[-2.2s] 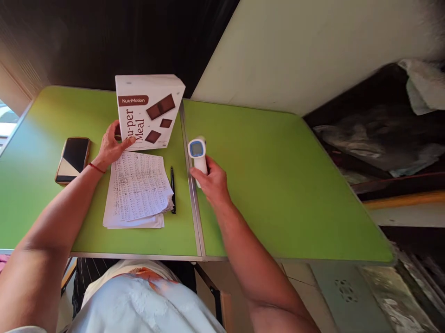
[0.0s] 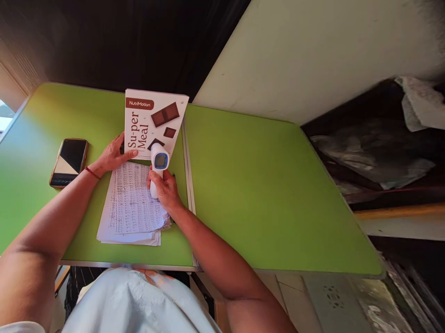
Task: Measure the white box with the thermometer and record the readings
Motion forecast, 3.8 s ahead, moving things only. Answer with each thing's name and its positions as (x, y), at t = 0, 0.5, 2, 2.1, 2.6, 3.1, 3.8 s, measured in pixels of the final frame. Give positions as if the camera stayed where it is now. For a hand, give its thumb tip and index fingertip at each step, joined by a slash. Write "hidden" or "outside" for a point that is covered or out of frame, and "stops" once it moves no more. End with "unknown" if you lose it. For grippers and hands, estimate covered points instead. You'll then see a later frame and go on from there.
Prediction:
white NutriMotion Super Meal box: (154, 124) (154, 124) (152, 123) (150, 121) (145, 124) (143, 119) (146, 120)
white and blue infrared thermometer: (159, 167) (159, 167) (162, 170) (162, 170) (184, 156) (196, 157) (199, 165)
left hand: (138, 153)/(137, 140) (139, 153)/(136, 140) (140, 156)/(131, 129) (139, 155)/(129, 127) (133, 153)/(122, 125) (129, 148)/(115, 144) (143, 179)/(130, 171)
right hand: (148, 170)/(151, 176) (148, 169)/(151, 176) (149, 171)/(153, 175) (149, 172)/(152, 176) (177, 167)/(184, 157) (192, 168)/(199, 161) (175, 190)/(177, 186)

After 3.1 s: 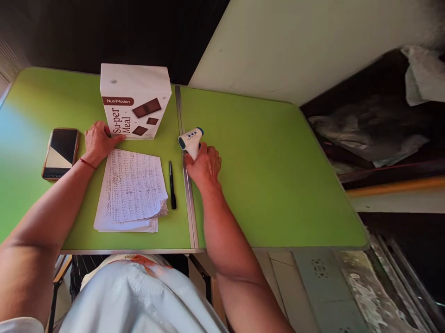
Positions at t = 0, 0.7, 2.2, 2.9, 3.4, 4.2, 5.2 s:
black pen: (172, 185) (175, 188) (201, 177) (198, 180) (193, 181) stops
left hand: (123, 138)/(108, 134) (139, 169)/(125, 162) (165, 207)/(175, 192) (165, 207)/(175, 192) (161, 210)/(176, 197) stops
right hand: (188, 155)/(195, 148) (172, 178)/(173, 174) (173, 172)/(175, 174) (171, 178)/(173, 181) stops

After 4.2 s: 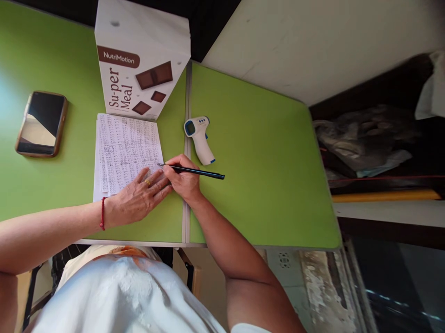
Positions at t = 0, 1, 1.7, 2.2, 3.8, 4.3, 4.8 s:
white NutriMotion Super Meal box: (140, 67) (140, 67) (140, 67) (140, 67) (140, 67) (140, 72) (141, 77)
white and blue infrared thermometer: (199, 138) (199, 138) (199, 138) (199, 138) (199, 138) (196, 133) (189, 139)
black pen: (193, 171) (191, 171) (194, 170) (195, 170) (171, 173) stops
left hand: (153, 199)/(171, 187) (154, 199)/(171, 187) (153, 199)/(171, 186) (153, 198)/(171, 186) (108, 99)/(92, 80) unknown
right hand: (163, 165)/(166, 170) (165, 165)/(166, 170) (166, 165)/(168, 169) (167, 164)/(169, 169) (173, 158)/(161, 150) (194, 149)/(196, 142) (186, 152)/(194, 140)

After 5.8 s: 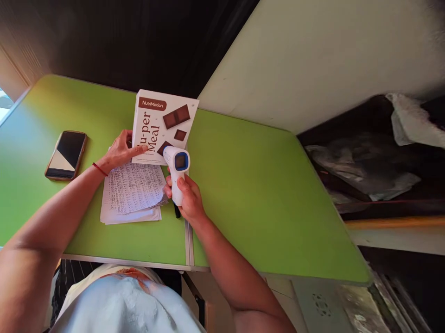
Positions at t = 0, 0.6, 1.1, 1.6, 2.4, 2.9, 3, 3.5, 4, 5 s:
white NutriMotion Super Meal box: (163, 127) (162, 127) (163, 127) (162, 127) (163, 127) (164, 128) (164, 128) (164, 128) (169, 129) (138, 104)
white and blue infrared thermometer: (177, 171) (176, 168) (175, 169) (175, 169) (175, 170) (174, 171) (174, 171) (179, 171) (180, 174) (192, 163)
left hand: (145, 149)/(136, 138) (145, 154)/(141, 136) (146, 154)/(141, 136) (144, 154)/(140, 136) (143, 155)/(139, 135) (144, 156)/(140, 134) (144, 156)/(140, 134) (144, 156)/(140, 135) (147, 155)/(141, 137) (125, 126)/(118, 112)
right hand: (178, 177)/(170, 180) (171, 175)/(163, 184) (170, 175)/(159, 179) unknown

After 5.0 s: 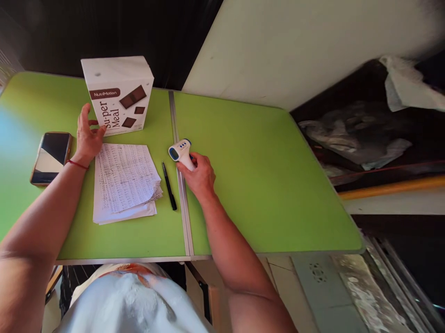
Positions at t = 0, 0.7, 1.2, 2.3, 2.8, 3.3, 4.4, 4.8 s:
black pen: (169, 186) (176, 186) (188, 180) (188, 186) (186, 186) (188, 186) stops
left hand: (110, 124)/(102, 109) (144, 171)/(143, 161) (163, 194)/(153, 165) (158, 198)/(152, 163) stops
right hand: (176, 162)/(187, 155) (170, 180)/(169, 173) (177, 171)/(176, 168) (160, 184)/(160, 186) (159, 185)/(160, 187) (160, 184)/(161, 186) stops

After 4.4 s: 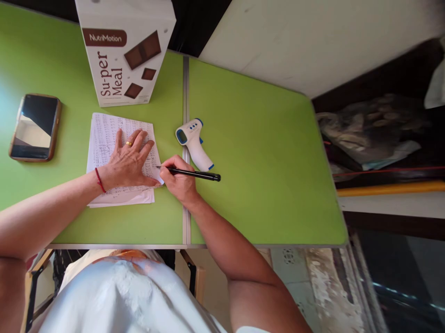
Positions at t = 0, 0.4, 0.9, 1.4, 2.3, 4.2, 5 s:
white NutriMotion Super Meal box: (125, 54) (125, 54) (125, 54) (125, 54) (125, 54) (159, 94) (158, 90)
white and blue infrared thermometer: (193, 142) (193, 142) (193, 142) (193, 142) (193, 142) (168, 154) (167, 148)
black pen: (189, 172) (192, 171) (191, 171) (190, 172) (199, 175) hidden hidden
left hand: (156, 183)/(155, 145) (157, 182)/(154, 145) (156, 183)/(154, 145) (156, 183)/(154, 144) (157, 182)/(154, 145) (132, 119)/(128, 109) (136, 121)/(131, 108)
right hand: (160, 167)/(163, 171) (163, 166)/(165, 170) (162, 168)/(165, 171) (162, 167)/(164, 171) (170, 159)/(167, 159) (158, 161)/(152, 158) (154, 160)/(151, 161)

